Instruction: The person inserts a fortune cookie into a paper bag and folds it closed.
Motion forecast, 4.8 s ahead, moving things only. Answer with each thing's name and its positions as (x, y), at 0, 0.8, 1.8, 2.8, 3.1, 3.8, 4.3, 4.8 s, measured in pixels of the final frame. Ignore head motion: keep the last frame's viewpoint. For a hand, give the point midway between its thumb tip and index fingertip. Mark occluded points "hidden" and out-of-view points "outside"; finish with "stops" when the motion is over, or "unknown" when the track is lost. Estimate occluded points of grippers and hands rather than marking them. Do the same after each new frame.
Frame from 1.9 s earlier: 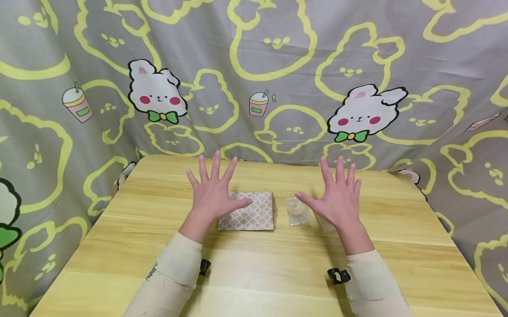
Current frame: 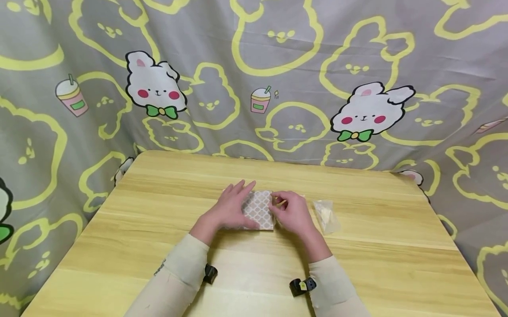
right hand: (271, 203) (270, 214) (266, 220) (283, 205) (303, 204) (305, 215) (299, 222) (296, 209)

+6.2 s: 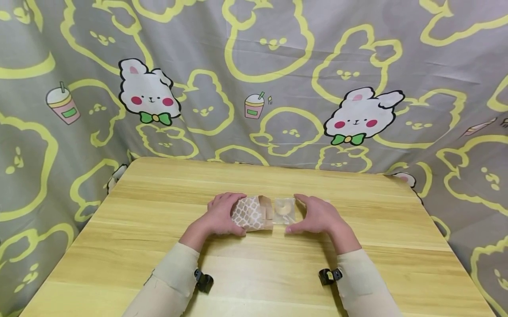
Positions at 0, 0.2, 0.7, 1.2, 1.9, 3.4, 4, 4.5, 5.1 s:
fortune cookie in clear wrapper: (283, 210) (283, 211) (283, 213) (286, 214) (286, 214) (272, 214) (268, 214) stops
right hand: (292, 213) (291, 214) (290, 216) (293, 217) (293, 217) (277, 217) (271, 219) (275, 224) (271, 232)

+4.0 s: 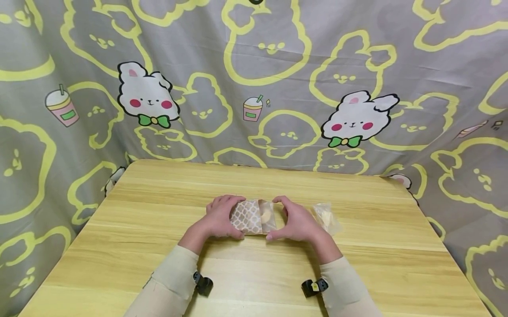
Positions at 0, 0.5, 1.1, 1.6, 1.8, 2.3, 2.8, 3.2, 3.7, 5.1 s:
right hand: (270, 221) (273, 225) (269, 233) (262, 233) (264, 233) (261, 243) (268, 236) (303, 222) (330, 220) (333, 217)

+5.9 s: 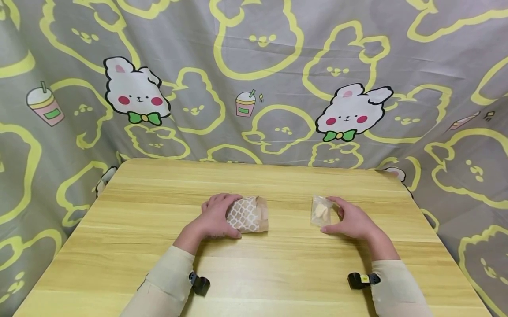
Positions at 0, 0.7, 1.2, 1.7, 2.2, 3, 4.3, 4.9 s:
fortune cookie in clear wrapper: (322, 211) (324, 208) (322, 204) (309, 200) (296, 202) (277, 210) (266, 211) (264, 212)
right hand: (325, 215) (328, 213) (325, 208) (313, 204) (298, 206) (281, 214) (268, 215) (268, 213)

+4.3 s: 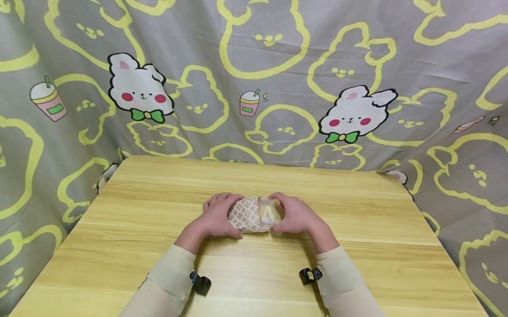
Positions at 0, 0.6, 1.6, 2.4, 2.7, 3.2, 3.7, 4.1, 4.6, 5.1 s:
patterned paper bag: (240, 215) (241, 215) (241, 215) (243, 216) (243, 216) (244, 216) (246, 221) (253, 227) (255, 222) (261, 208)
left hand: (243, 217) (243, 217) (243, 217) (245, 217) (245, 217) (246, 217) (250, 217) (250, 220) (244, 203) (247, 201)
right hand: (270, 215) (270, 213) (273, 229) (265, 230) (262, 230) (259, 227) (268, 218) (273, 214) (270, 212) (272, 208)

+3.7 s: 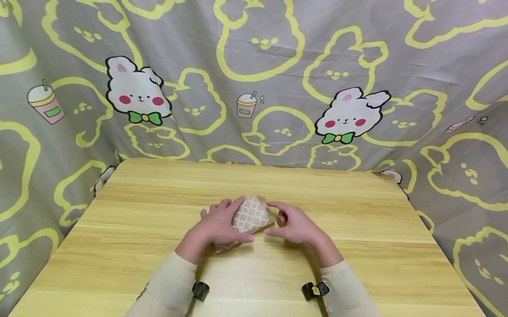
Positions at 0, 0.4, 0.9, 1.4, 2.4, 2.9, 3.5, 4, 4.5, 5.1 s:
patterned paper bag: (244, 222) (251, 227) (252, 223) (258, 208) (261, 215) (261, 217) (262, 219) stops
left hand: (248, 217) (248, 220) (242, 203) (245, 201) (258, 208) (257, 211) (259, 212) (258, 214) stops
right hand: (266, 219) (270, 214) (267, 212) (269, 208) (271, 209) (267, 210) (267, 212) (265, 213) stops

